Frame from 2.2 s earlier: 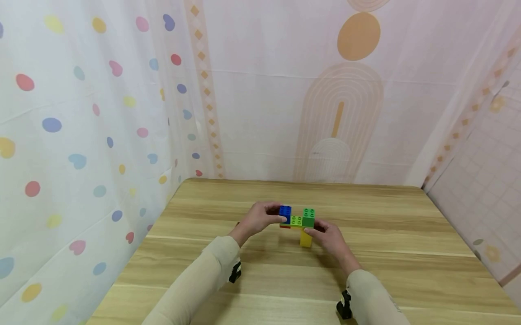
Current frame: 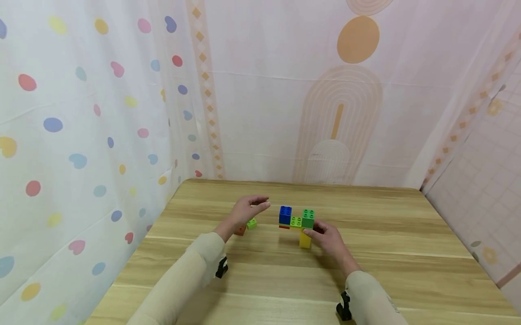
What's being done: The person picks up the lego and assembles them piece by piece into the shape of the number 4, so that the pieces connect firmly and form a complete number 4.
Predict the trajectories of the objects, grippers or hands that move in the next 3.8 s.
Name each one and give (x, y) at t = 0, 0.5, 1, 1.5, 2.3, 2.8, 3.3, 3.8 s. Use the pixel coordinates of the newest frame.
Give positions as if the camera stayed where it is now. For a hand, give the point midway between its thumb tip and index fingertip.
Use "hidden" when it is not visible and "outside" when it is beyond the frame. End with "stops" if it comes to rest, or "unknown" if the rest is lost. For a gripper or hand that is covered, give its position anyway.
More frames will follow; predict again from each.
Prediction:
brown lego brick: (240, 231) (240, 231) (240, 231) (240, 231) (240, 230) (236, 222) (244, 205) (262, 195)
left hand: (257, 201) (236, 204) (226, 214) (227, 223) (230, 229) (225, 222) (233, 205) (250, 195)

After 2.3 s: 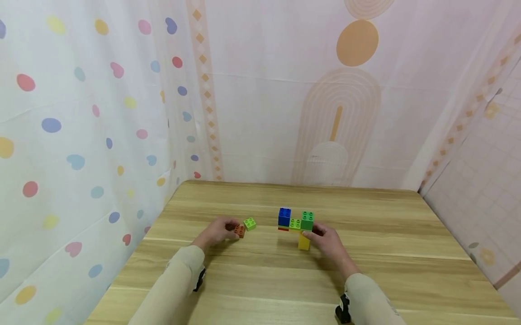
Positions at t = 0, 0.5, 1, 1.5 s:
brown lego brick: (239, 231) (235, 223) (243, 206) (261, 196)
left hand: (228, 230) (224, 223) (232, 206) (250, 196)

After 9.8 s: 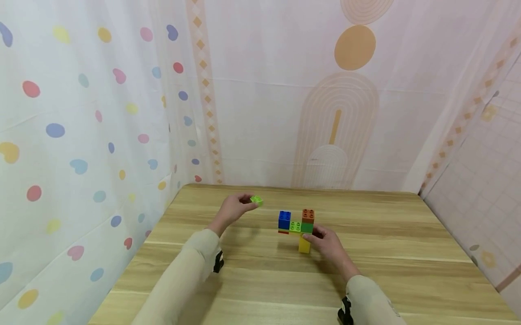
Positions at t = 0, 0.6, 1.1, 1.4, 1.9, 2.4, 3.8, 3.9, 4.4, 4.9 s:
lime green lego brick: (256, 200) (273, 200) (284, 208) (285, 211) stops
left hand: (245, 201) (261, 200) (271, 209) (272, 210) stops

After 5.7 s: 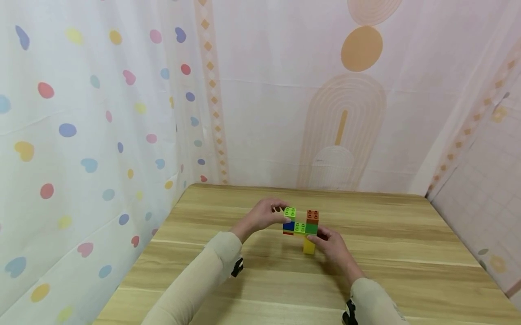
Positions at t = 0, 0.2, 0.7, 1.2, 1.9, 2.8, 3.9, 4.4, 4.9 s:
yellow and green lego assembly: (309, 237) (308, 237) (309, 237) (308, 236) (307, 234) (306, 235) (302, 240) (302, 242) (301, 244)
brown lego brick: (313, 217) (313, 217) (313, 217) (312, 215) (311, 210) (308, 210) (304, 216) (303, 218) (301, 222)
lime green lego brick: (290, 213) (290, 213) (290, 213) (289, 212) (289, 208) (288, 208) (284, 214) (283, 218) (283, 222)
left hand: (279, 214) (279, 213) (275, 220) (273, 219) (273, 217) (271, 219) (268, 225) (267, 227) (267, 231)

